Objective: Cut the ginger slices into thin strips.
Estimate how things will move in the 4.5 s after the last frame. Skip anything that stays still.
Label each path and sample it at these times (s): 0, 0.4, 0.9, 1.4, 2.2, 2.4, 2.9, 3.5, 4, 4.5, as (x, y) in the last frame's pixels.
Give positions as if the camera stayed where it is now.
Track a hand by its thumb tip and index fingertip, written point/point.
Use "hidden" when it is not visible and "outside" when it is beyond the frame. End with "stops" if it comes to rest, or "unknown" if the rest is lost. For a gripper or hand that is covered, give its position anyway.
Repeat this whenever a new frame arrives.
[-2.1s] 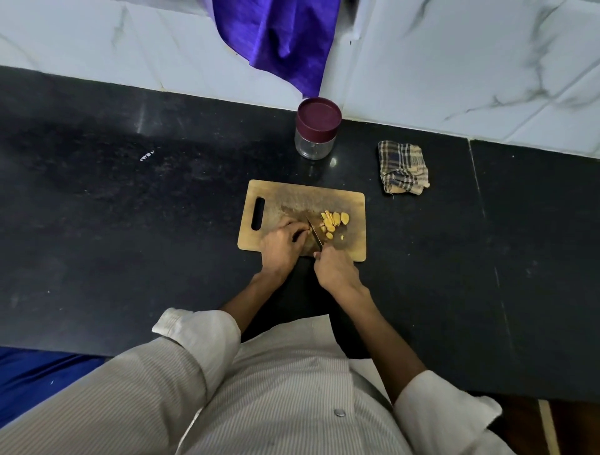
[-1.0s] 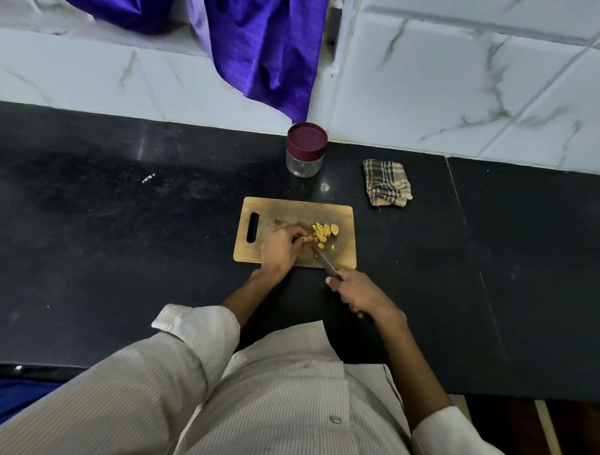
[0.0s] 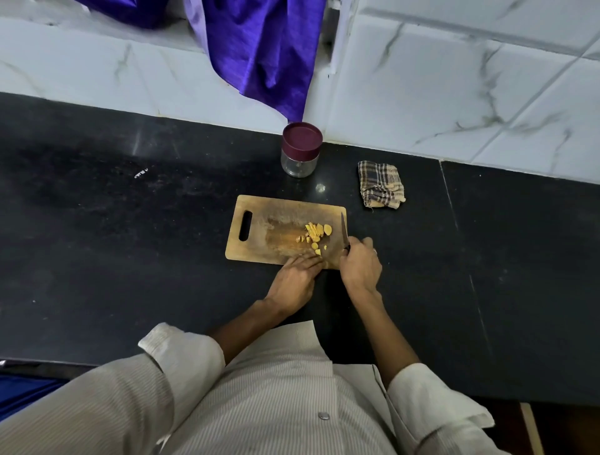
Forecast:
small knife with black handle: (346, 243) (333, 245) (312, 244) (293, 238) (291, 252) (301, 255) (297, 247) (296, 244) (308, 249) (313, 247)
pile of ginger slices: (315, 235) (315, 235) (297, 231) (279, 228) stops
large ginger slice: (328, 229) (328, 229) hidden hidden hidden hidden hidden hidden (265, 222) (261, 218)
left hand: (308, 279)/(322, 263) (309, 275)/(319, 260) (289, 268)/(300, 251) (273, 264)/(286, 247) (272, 256)/(276, 248) (265, 251)/(267, 244) (262, 218)/(262, 211) (280, 221)/(281, 230) (264, 222)/(266, 217) (255, 217)/(262, 215)
right hand: (346, 251)/(349, 242) (332, 250)/(335, 242) (309, 246)/(312, 239) (293, 239)/(294, 230) (284, 254)/(288, 251) (295, 256)/(297, 252) (292, 246)/(292, 240) (296, 243)/(292, 232) (310, 248)/(306, 239) (314, 246)/(312, 237)

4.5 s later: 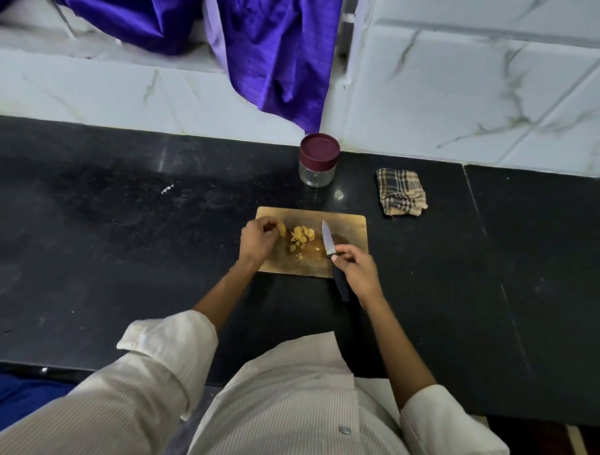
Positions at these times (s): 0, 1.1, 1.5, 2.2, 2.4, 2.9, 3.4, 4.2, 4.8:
small knife with black handle: (334, 257) (354, 269) (354, 270) (357, 265) (355, 262) (350, 268) stops
large ginger slice: (281, 229) (334, 245) (336, 248) stops
left hand: (276, 228)/(282, 226) (331, 245)/(334, 241) (328, 255)/(333, 242) (336, 246)/(335, 236) stops
right hand: (335, 256)/(332, 247) (356, 268)/(351, 260) (357, 269)/(353, 260) (352, 269)/(352, 270) (350, 266)/(350, 263) (346, 273)/(350, 273) (346, 274)/(350, 271) (346, 270)/(349, 273) (344, 275)/(350, 272)

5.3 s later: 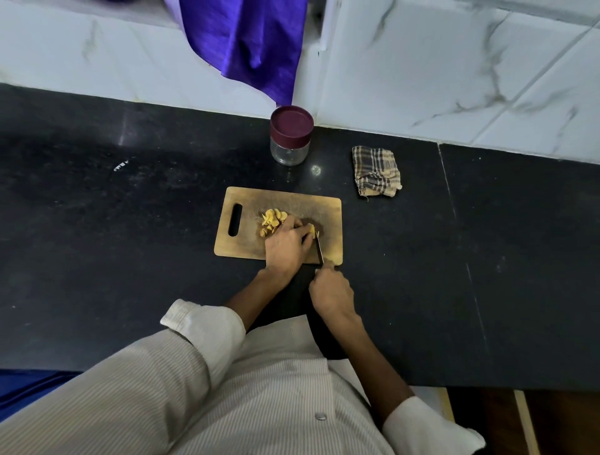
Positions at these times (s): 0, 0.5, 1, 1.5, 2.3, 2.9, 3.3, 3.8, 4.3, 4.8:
small knife with black handle: (322, 263) (332, 259) (341, 253) (337, 265) (329, 255) (325, 253) (323, 259) (333, 257) (324, 253) (321, 251)
right hand: (319, 270)/(325, 268) (329, 261)/(326, 264) (335, 258)/(331, 263) (330, 268)/(333, 273) (321, 258)/(324, 262) (317, 256)/(320, 261) (318, 267)/(322, 266) (327, 259)/(329, 261) (318, 256)/(319, 259) (319, 260)/(322, 259)

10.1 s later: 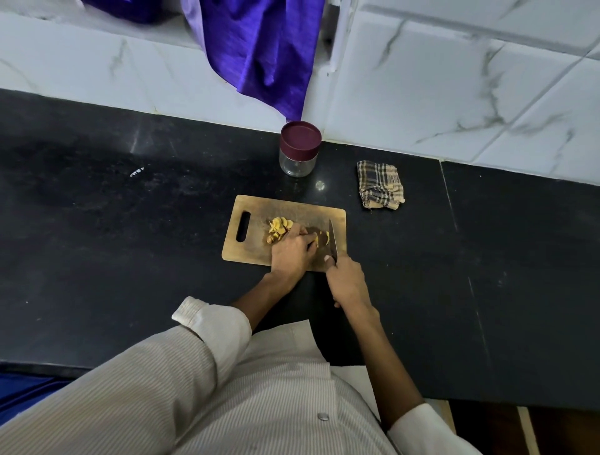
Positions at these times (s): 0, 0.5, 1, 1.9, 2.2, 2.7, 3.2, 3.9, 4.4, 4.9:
small knife with black handle: (336, 254) (338, 259) (334, 271) (330, 262) (327, 262) (324, 261) (325, 270) (328, 263) stops
right hand: (326, 257)/(328, 263) (331, 261)/(333, 267) (331, 269)/(332, 286) (324, 265)/(323, 266) (320, 264)/(321, 269) (321, 271)/(323, 269) (322, 280)/(327, 276) (323, 268)/(325, 271) (320, 268)/(321, 272) (322, 272)/(326, 270)

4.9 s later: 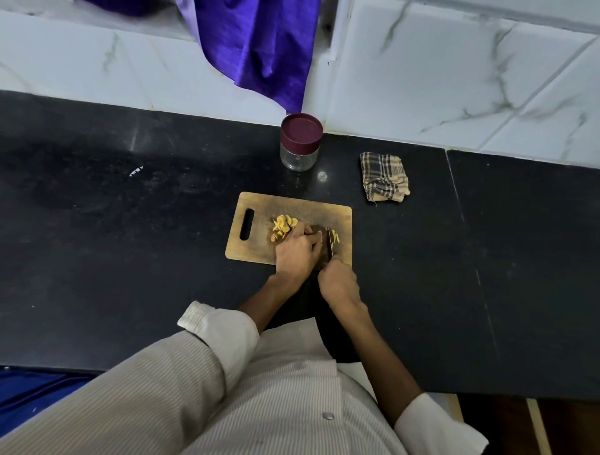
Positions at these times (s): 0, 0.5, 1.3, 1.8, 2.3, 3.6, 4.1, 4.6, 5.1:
small knife with black handle: (331, 257) (341, 259) (344, 257) (344, 262) (347, 261) (331, 258) stops
left hand: (319, 236)/(318, 235) (318, 239)/(318, 232) (317, 238)/(318, 233) (321, 230)/(320, 226) (322, 236)/(336, 225) (314, 236)/(315, 230) (314, 234)/(315, 229) (314, 236)/(315, 233) (314, 236)/(315, 235)
right hand: (326, 269)/(330, 266) (333, 259)/(338, 260) (336, 256)/(340, 262) (337, 262)/(345, 259) (339, 264)/(347, 259) (326, 260)/(330, 265) (325, 256)/(327, 264) (323, 260)/(326, 262) (324, 265)/(328, 265)

